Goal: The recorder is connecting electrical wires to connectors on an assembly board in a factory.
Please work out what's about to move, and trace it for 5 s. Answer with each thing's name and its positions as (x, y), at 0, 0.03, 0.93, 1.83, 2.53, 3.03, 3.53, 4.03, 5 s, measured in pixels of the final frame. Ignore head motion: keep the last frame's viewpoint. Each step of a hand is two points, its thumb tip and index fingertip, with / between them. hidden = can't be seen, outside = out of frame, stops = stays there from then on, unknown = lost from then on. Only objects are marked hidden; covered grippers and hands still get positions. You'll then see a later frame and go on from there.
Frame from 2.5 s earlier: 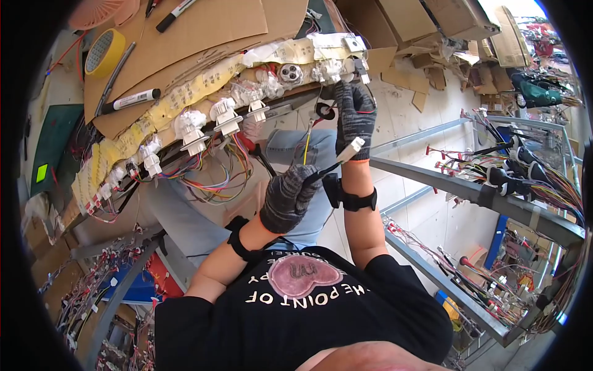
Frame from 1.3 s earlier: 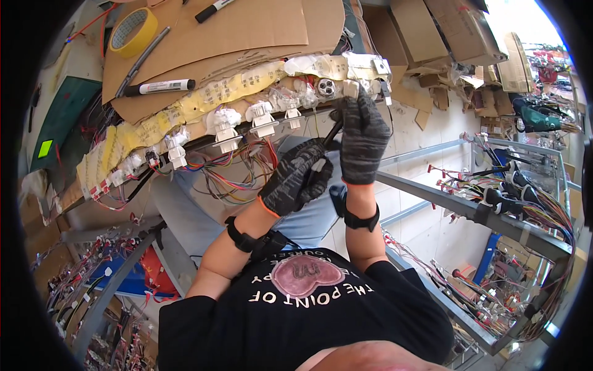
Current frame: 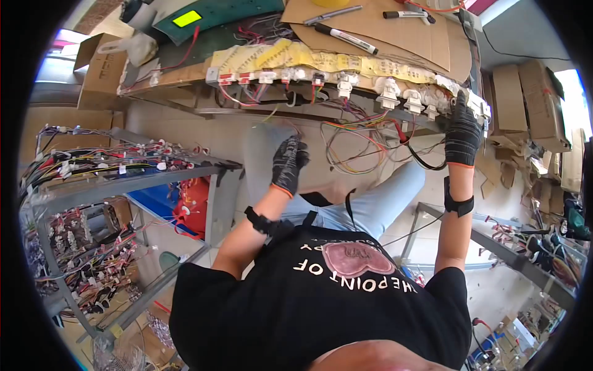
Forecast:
multicolored wire harness: (357, 144) (357, 144) (362, 134) (349, 132) (347, 130) (352, 131) (359, 131) (349, 139) (361, 133)
white marker with black cap: (347, 39) (347, 39) (347, 39) (347, 39) (347, 39) (347, 39) (347, 39) (376, 104) (338, 36)
left hand: (309, 144)/(316, 142) (293, 140)/(296, 134) (304, 89)/(296, 97) (247, 100)/(254, 98) (263, 88)/(265, 83) (267, 88)/(270, 83) (246, 91)/(242, 86) (342, 93)/(346, 83) (317, 44)/(320, 33)
right hand: (452, 117)/(464, 93) (453, 116)/(462, 92) (446, 116)/(465, 88) (446, 113)/(464, 88) (461, 118)/(461, 92) (465, 116)/(462, 92) (453, 113)/(463, 92) (373, 122)/(375, 115) (317, 106)/(313, 86)

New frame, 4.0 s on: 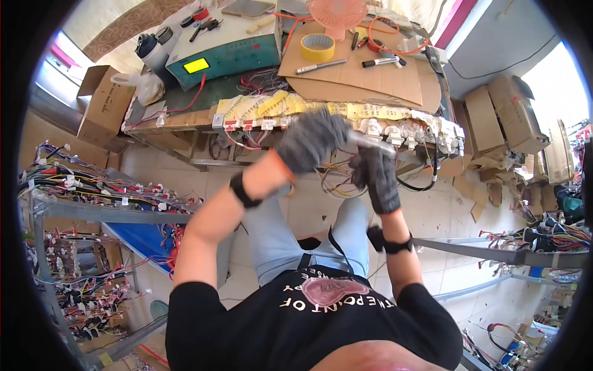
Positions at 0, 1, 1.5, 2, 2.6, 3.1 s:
multicolored wire harness: (345, 174) (355, 167) (349, 185) (319, 205) (365, 249) (333, 291)
white marker with black cap: (366, 141) (331, 85) (337, 82) stops
left hand: (337, 134)/(339, 125) (314, 92)/(316, 82) (285, 166)/(294, 150) (251, 263)/(246, 258) (302, 278)/(304, 267) (293, 281)/(293, 273)
right hand: (365, 155)/(366, 150) (315, 147)/(311, 129) (292, 172)/(295, 164) (431, 131)/(442, 120) (395, 159)/(398, 148) (430, 215)/(436, 206)

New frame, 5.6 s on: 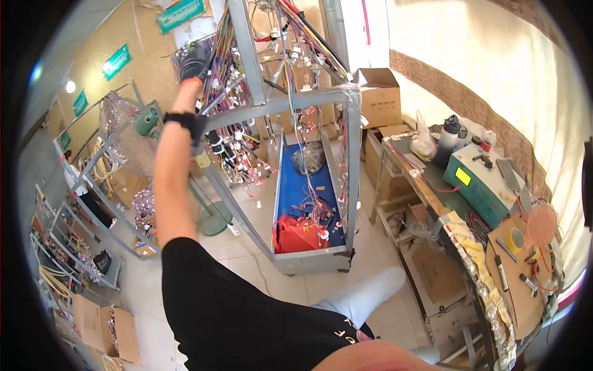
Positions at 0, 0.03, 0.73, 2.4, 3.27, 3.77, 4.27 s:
multicolored wire harness: (219, 56) (217, 55) (181, 22) (404, 343) (348, 365) (348, 323) (367, 304)
left hand: (210, 55)/(212, 58) (214, 57)/(212, 60) outside (379, 340)/(384, 333) (333, 295)/(338, 291) (366, 271)/(372, 267) (364, 274)/(372, 271)
right hand: outside outside outside (438, 350)/(441, 349) unknown

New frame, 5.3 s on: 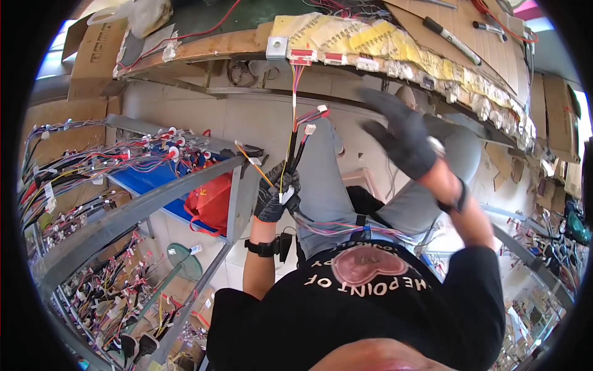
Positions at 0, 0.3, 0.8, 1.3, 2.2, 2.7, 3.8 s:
multicolored wire harness: (329, 228) (345, 230) (348, 209) (340, 188) (338, 188) (343, 190) (351, 198)
left hand: (287, 176)/(289, 160) (305, 165)/(310, 153) (310, 157)/(310, 144) (317, 153)/(320, 140) (319, 150)/(320, 136) (317, 146)/(315, 132) (327, 142)/(328, 131)
right hand: (379, 119)/(373, 96) (452, 283)/(449, 280) (410, 167)/(412, 135) (332, 102)/(323, 99) (332, 82)/(327, 77) (350, 85)/(344, 81) (370, 101)/(365, 97)

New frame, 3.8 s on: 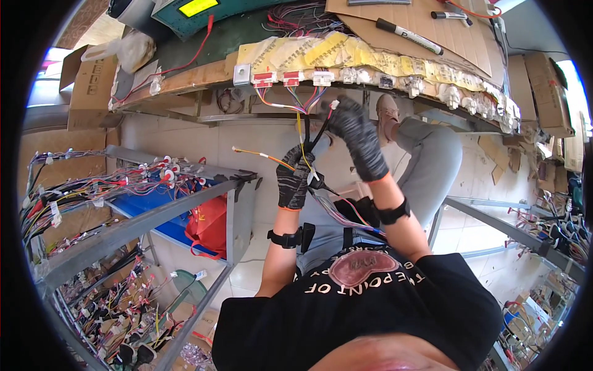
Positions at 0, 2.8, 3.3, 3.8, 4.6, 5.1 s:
multicolored wire harness: (332, 209) (388, 220) (387, 197) (398, 187) (412, 157) (424, 191)
left hand: (305, 158)/(306, 148) (382, 234)/(385, 230) (382, 198)/(375, 197) (393, 161)/(386, 161) (400, 98)/(410, 114) (447, 188)/(448, 154)
right hand: (333, 113)/(329, 110) (333, 243)/(329, 241) (416, 204)/(416, 199) (440, 140)/(430, 126) (440, 155)/(449, 148) (431, 197)/(423, 194)

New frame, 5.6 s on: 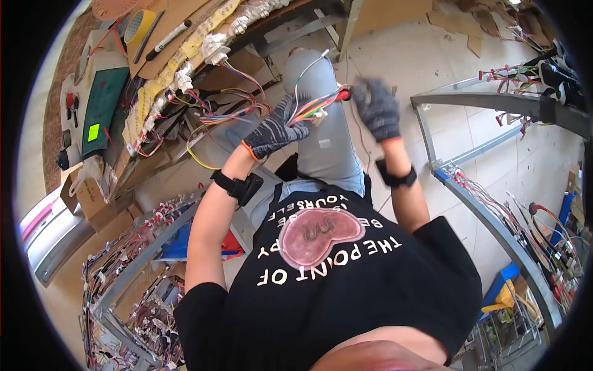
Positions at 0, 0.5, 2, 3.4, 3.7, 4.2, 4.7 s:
multicolored wire harness: (255, 116) (253, 114) (230, 106) (252, 99) (271, 114) (269, 95) (269, 105)
left hand: (308, 127)/(312, 103) (316, 121)/(314, 104) (272, 46)/(268, 45) (381, 93)/(379, 83) (367, 114)/(381, 103) (367, 77)/(391, 66) (352, 76)/(358, 68)
right hand: (356, 90)/(361, 81) (346, 68)/(347, 57) (285, 22)/(287, 23) (413, 74)/(367, 61) (364, 119)/(354, 120) (397, 59)/(358, 55) (400, 11)/(391, 13)

